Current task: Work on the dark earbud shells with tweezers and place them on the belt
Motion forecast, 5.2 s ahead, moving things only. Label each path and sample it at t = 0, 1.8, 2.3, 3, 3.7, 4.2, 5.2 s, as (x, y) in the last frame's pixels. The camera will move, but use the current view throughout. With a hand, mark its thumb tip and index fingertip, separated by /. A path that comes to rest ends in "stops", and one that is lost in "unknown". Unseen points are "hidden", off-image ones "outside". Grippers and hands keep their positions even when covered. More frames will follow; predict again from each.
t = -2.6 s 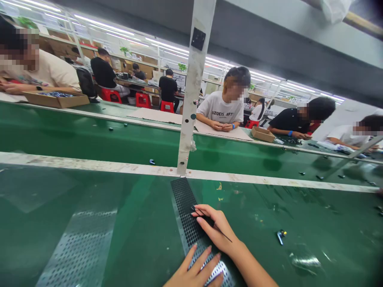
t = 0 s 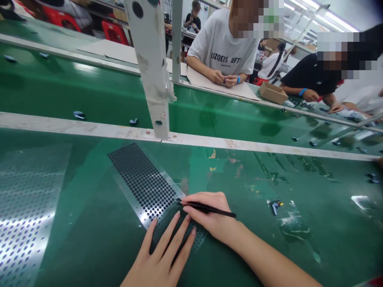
black tweezers: (208, 209) (228, 173) (224, 176) (187, 132) hidden hidden hidden
clear sheet of black dot stickers: (157, 199) (159, 203) (149, 201) stops
dark blue earbud shell: (133, 121) (133, 121) (114, 107) (94, 93) hidden hidden hidden
left hand: (186, 267)/(194, 232) (176, 217)/(180, 205) (110, 113)/(101, 107) (96, 82)/(103, 85) unknown
right hand: (181, 207)/(177, 204) (213, 165)/(214, 160) (206, 170)/(205, 163) (172, 116)/(177, 125) unknown

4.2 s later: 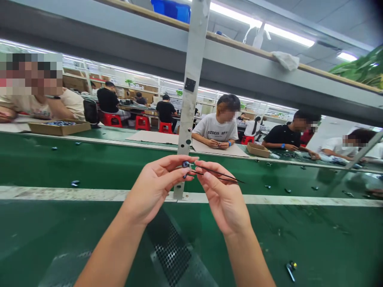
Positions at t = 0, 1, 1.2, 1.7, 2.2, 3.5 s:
black tweezers: (218, 175) (233, 174) (236, 175) (235, 171) (241, 173) (312, 179)
dark blue earbud shell: (186, 167) (194, 171) (193, 172) (195, 174) (197, 177) (123, 257)
left hand: (198, 171)/(192, 159) (204, 177)/(196, 165) (202, 177)/(196, 165) (201, 180)/(197, 167) (204, 177)/(200, 166) (125, 251)/(121, 255)
right hand: (201, 172)/(206, 164) (208, 168)/(213, 166) (209, 168)/(214, 167) (216, 163)/(214, 170) (214, 166)/(213, 174) (282, 157)/(280, 166)

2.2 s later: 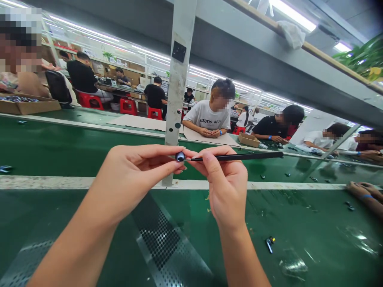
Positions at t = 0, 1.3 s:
black tweezers: (235, 157) (309, 164)
dark blue earbud shell: (180, 157) (101, 245)
left hand: (192, 162)/(188, 150) (107, 239)/(102, 244)
right hand: (204, 149)/(203, 158) (280, 140)/(276, 151)

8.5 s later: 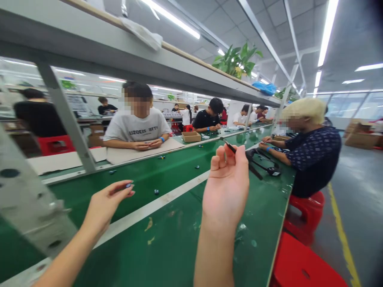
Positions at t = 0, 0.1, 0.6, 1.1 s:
black tweezers: (242, 159) (229, 156) (32, 217) hidden
dark blue earbud shell: (129, 186) (118, 184) outside hidden
left hand: (127, 185)/(127, 189) (120, 186)/(119, 183) outside unknown
right hand: (233, 142)/(214, 146) (218, 140)/(210, 148) unknown

